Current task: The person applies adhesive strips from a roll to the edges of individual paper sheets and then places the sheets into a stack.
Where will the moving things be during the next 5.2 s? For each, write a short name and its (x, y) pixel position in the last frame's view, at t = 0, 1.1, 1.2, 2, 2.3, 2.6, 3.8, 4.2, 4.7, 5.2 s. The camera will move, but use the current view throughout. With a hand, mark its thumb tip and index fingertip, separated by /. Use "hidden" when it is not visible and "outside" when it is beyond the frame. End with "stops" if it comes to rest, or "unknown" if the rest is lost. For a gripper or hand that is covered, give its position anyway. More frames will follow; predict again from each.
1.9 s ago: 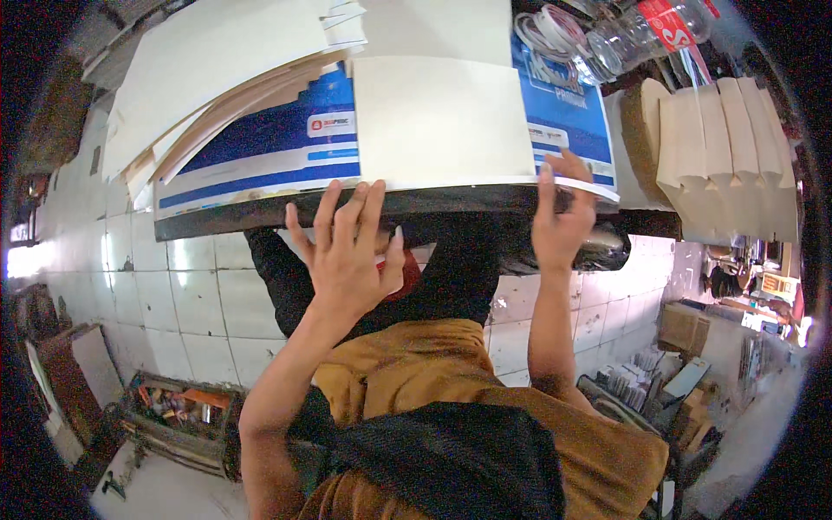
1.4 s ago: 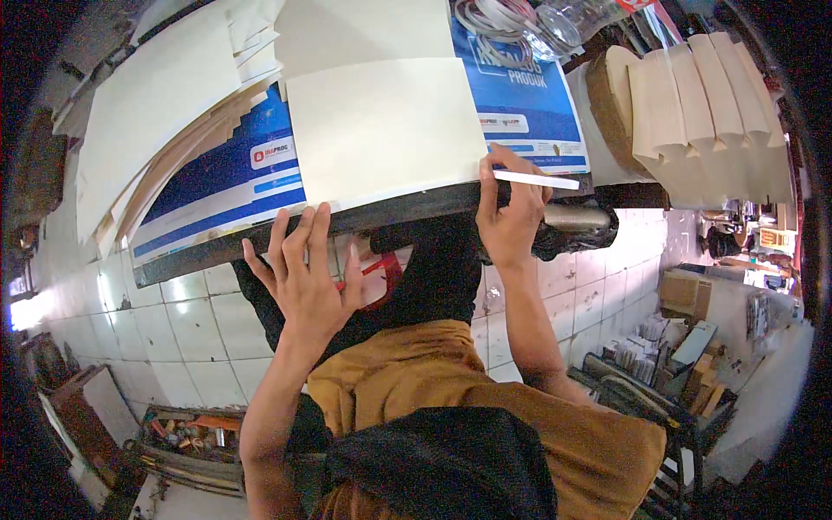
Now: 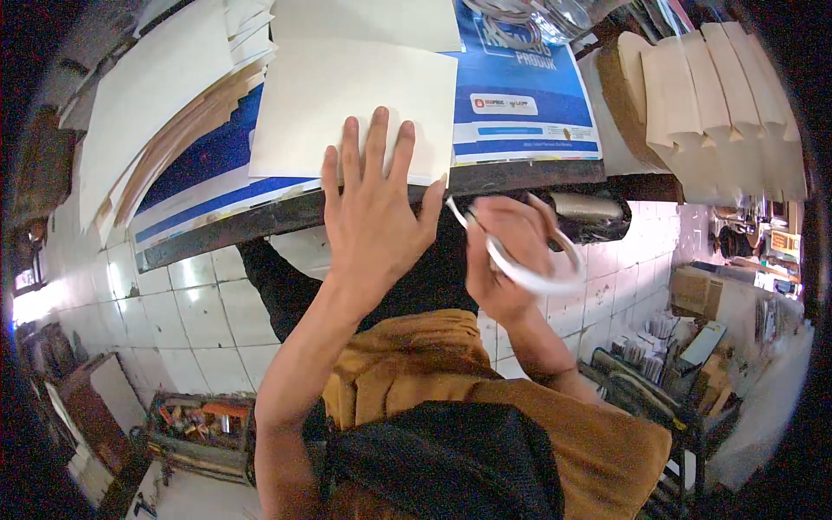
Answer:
white adhesive tape roll: (536, 247) (563, 140) (565, 145) (383, 165) (398, 159) (399, 161) (542, 140) (534, 140) (485, 167) (529, 180)
cream paper sheet: (354, 114) (165, 102) stops
cream paper sheet: (367, 18) outside (350, 1) (366, 91) (370, 94) (369, 94) (378, 98) (377, 104) (344, 89) (350, 99)
left hand: (435, 182)/(406, 125) (393, 82)/(368, 33) (386, 99)/(358, 55) (302, 211)/(281, 159) (301, 211)/(280, 161) (300, 215)/(274, 171) (322, 233)/(318, 181) (320, 232)/(312, 182) (393, 167)/(378, 112) (421, 170)/(404, 120)
right hand: (476, 213)/(480, 202) (514, 107)/(528, 93) (516, 109)/(531, 95) (316, 173)/(308, 132) (335, 165)/(327, 125) (338, 165)/(331, 128) (488, 126)/(499, 109) (480, 131)/(485, 108) (423, 164)/(430, 144) (467, 165)/(489, 132)

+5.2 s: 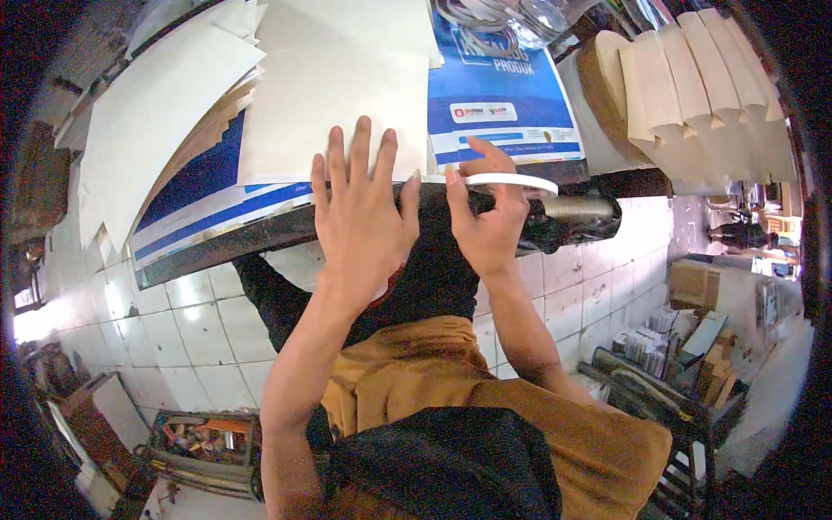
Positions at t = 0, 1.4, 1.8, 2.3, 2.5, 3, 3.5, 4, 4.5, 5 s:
white adhesive tape roll: (512, 185) (525, 144) (546, 150) (564, 210) (510, 199) (447, 188) (407, 183) (411, 185) (529, 157) (541, 157)
cream paper sheet: (338, 114) (140, 112) (154, 113) stops
cream paper sheet: (348, 19) (348, 19) (348, 19) (383, 142) (360, 144) (376, 119) (377, 119) (378, 117) stops
left hand: (408, 180)/(390, 133) (136, 154)/(127, 148) (369, 86)/(361, 35) (405, 210)/(405, 177) (415, 213)/(394, 159) (372, 221)/(316, 158) (347, 231)/(298, 183) (350, 233)/(317, 192) (356, 230)/(328, 207) (348, 233)/(319, 206)
right hand: (452, 173)/(472, 140) (482, 110)/(500, 97) (500, 113)/(535, 94) (506, 175)/(539, 149) (446, 172)/(477, 137) (374, 181)/(395, 135) (337, 182)/(345, 136) (345, 181)/(347, 142) (469, 141)/(493, 109) (489, 143)/(498, 131)

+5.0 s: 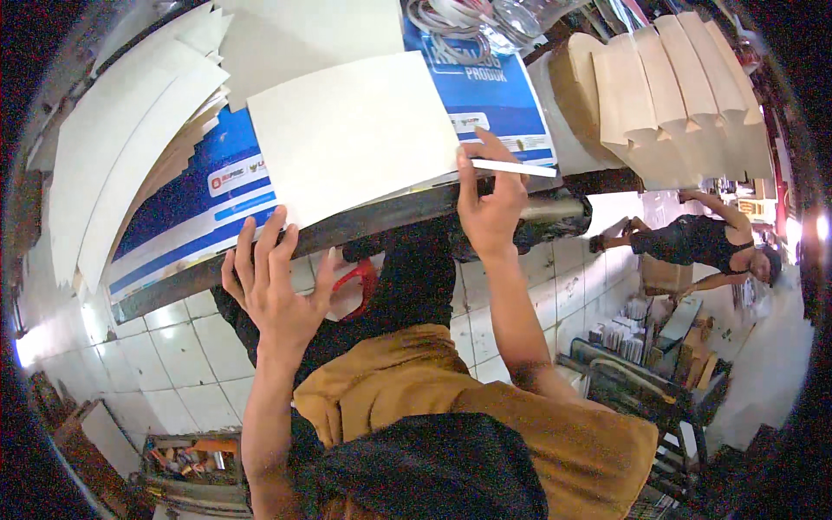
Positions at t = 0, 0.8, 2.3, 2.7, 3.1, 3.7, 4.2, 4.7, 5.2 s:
white adhesive tape roll: (515, 168) (465, 196) (530, 110) (484, 24) (456, 0) (466, 7) (314, 408) (282, 385) (454, 103)
cream paper sheet: (354, 135) (313, 151) (90, 144) (83, 150) stops
left hand: (322, 254)/(292, 229) (385, 195)/(376, 145) (149, 103)/(124, 67) (181, 305)/(204, 303) (325, 404)/(318, 404) (304, 413)/(300, 412) (198, 388)/(189, 379) (247, 385)/(244, 385) (326, 398)/(324, 397)
right hand: (463, 155)/(471, 142) (410, 192)/(420, 168) (495, 86)/(501, 70) (449, 14)/outside outside outside (314, 433)/(266, 437) (283, 432)/(274, 420) (404, 96)/(428, 58)

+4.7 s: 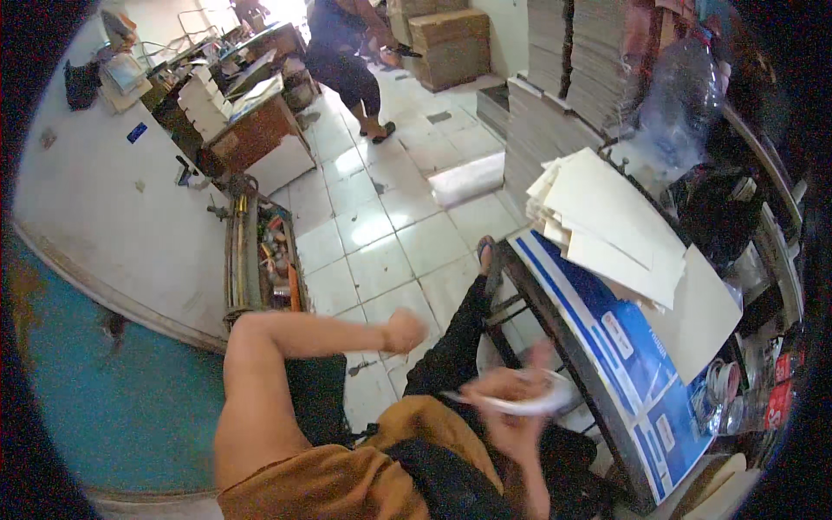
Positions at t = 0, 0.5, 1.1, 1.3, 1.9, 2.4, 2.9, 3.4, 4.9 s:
white adhesive tape roll: (526, 395) (674, 425) (675, 433) (674, 430) (675, 432) (673, 433) (672, 433) (672, 433) (666, 484)
left hand: (409, 345)/(406, 341) (376, 410)/(376, 409) (363, 418)/(367, 418) (369, 413)/(373, 412) (369, 413)/(372, 412) (374, 405)/(376, 403) (372, 410)/(373, 407) (377, 410)/(377, 406) (606, 186)/(607, 154)
right hand: (475, 397)/(485, 390) (667, 398)/(692, 395) (670, 402)/(692, 401) (671, 401)/(684, 399) (673, 400)/(700, 402) (672, 402)/(700, 404) (671, 403)/(697, 403) (672, 403)/(697, 403) (669, 461)/(685, 468)

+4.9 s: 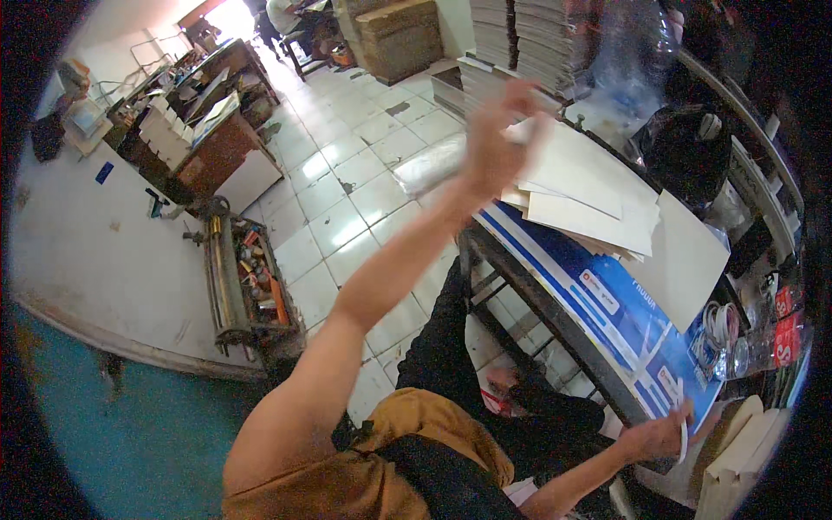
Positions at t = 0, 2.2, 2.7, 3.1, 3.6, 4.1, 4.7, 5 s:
white adhesive tape roll: (682, 429) (613, 368) (616, 368) (681, 416) (667, 412) (665, 409) (644, 420) (634, 424)
cream paper sheet: (684, 260) (632, 324) (630, 324) (628, 325) (626, 324) (628, 323) (612, 304) (614, 305)
left hand: (544, 135)/(537, 102) (548, 359)/(567, 311) (554, 365)/(576, 324) (556, 365)/(577, 330) (548, 363)/(573, 330) (553, 362)/(577, 329) (600, 366)/(620, 341) (602, 372)/(621, 341)
right hand: (679, 405)/(699, 409) (593, 334)/(621, 321) (591, 338)/(627, 327) (671, 387)/(689, 383) (653, 387)/(674, 377) (651, 384)/(667, 374) (628, 391)/(644, 385) (618, 392)/(641, 383)

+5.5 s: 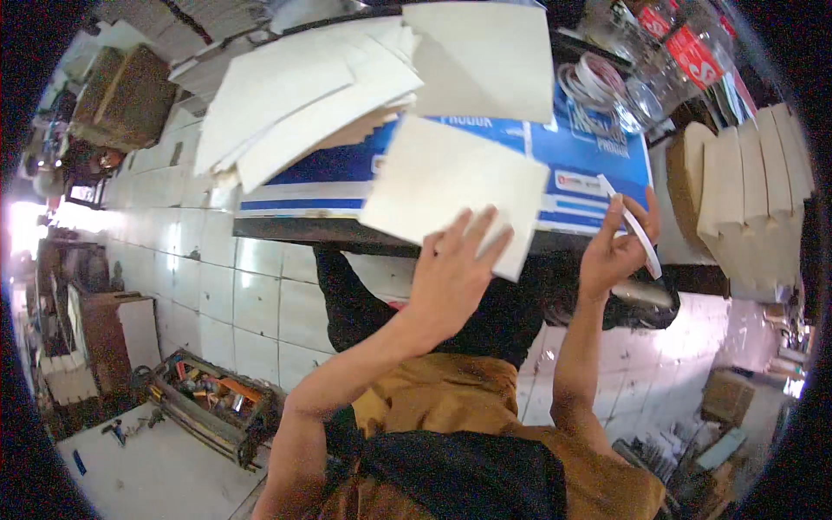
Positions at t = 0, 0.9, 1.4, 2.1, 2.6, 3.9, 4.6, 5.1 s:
white adhesive tape roll: (641, 240) (626, 235) (506, 232) (485, 220) (484, 220) (606, 197) (579, 254) (581, 313)
cream paper sheet: (455, 192) (298, 88) stops
cream paper sheet: (481, 61) (470, 59) (461, 163) (457, 162) (461, 162) (473, 161) (445, 166) (442, 164)
left hand: (490, 276)/(502, 227) (507, 138)/(493, 97) (427, 264)/(401, 213) (420, 276)/(385, 226) (422, 276)/(390, 225) (423, 263)/(415, 224) (490, 234)/(488, 186) (496, 237)/(488, 185)
right hand: (613, 201)/(641, 190) (592, 198)/(614, 186) (451, 215)/(471, 177) (433, 211)/(443, 168) (432, 214)/(440, 169) (561, 194)/(569, 173) (529, 239)/(541, 213) (534, 269)/(538, 264)

